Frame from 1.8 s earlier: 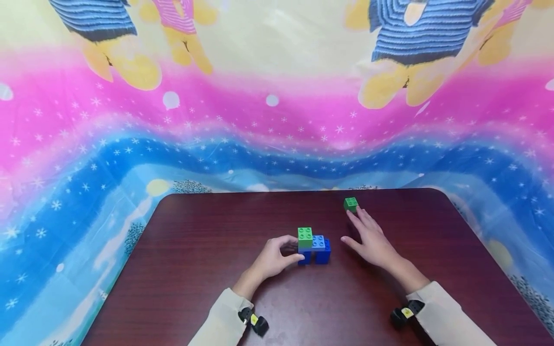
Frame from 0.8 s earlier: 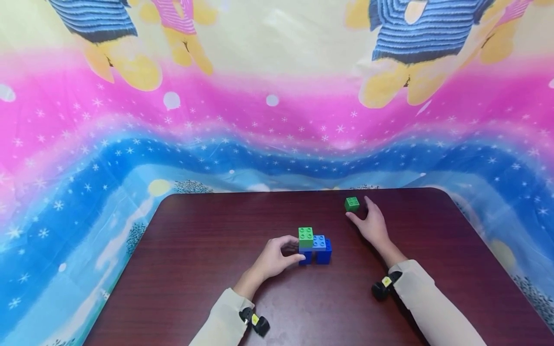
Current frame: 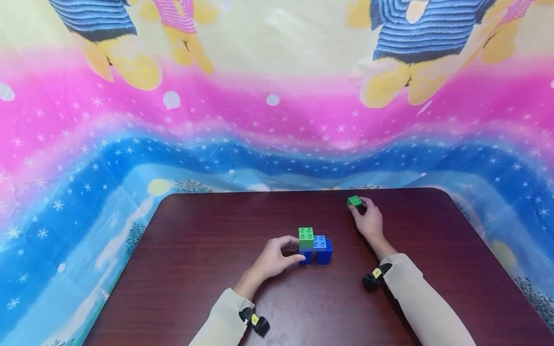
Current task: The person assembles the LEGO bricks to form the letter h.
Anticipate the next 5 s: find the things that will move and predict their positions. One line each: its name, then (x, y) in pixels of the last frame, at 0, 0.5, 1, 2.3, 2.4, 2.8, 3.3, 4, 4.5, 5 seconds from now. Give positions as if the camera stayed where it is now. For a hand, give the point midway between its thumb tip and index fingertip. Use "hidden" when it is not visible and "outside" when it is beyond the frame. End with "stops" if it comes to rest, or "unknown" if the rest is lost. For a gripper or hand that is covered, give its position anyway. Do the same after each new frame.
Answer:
small green LEGO brick: (354, 202) (355, 204) (361, 209) (364, 215) (364, 215) (359, 216) (351, 217) (327, 224) (314, 227) (310, 227)
right hand: (359, 202) (361, 204) (367, 209) (369, 215) (368, 215) (364, 215) (354, 216) (330, 222) (316, 224) (312, 224)

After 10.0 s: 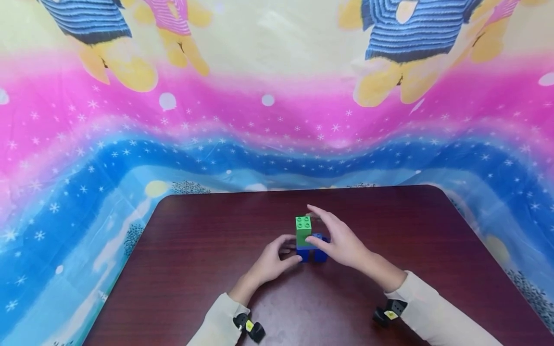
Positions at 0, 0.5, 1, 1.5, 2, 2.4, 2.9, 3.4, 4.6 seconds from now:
small green LEGO brick: (303, 226) (303, 226) (303, 226) (303, 226) (303, 225) (302, 216) (301, 208) (300, 204) (300, 198)
blue and green LEGO assembly: (310, 247) (310, 247) (310, 247) (311, 246) (311, 246) (310, 242) (310, 236) (309, 233) (309, 227)
left hand: (303, 248) (295, 246) (298, 243) (302, 242) (302, 241) (301, 234) stops
right hand: (310, 224) (328, 232) (328, 241) (326, 244) (326, 243) (325, 239) (324, 235) stops

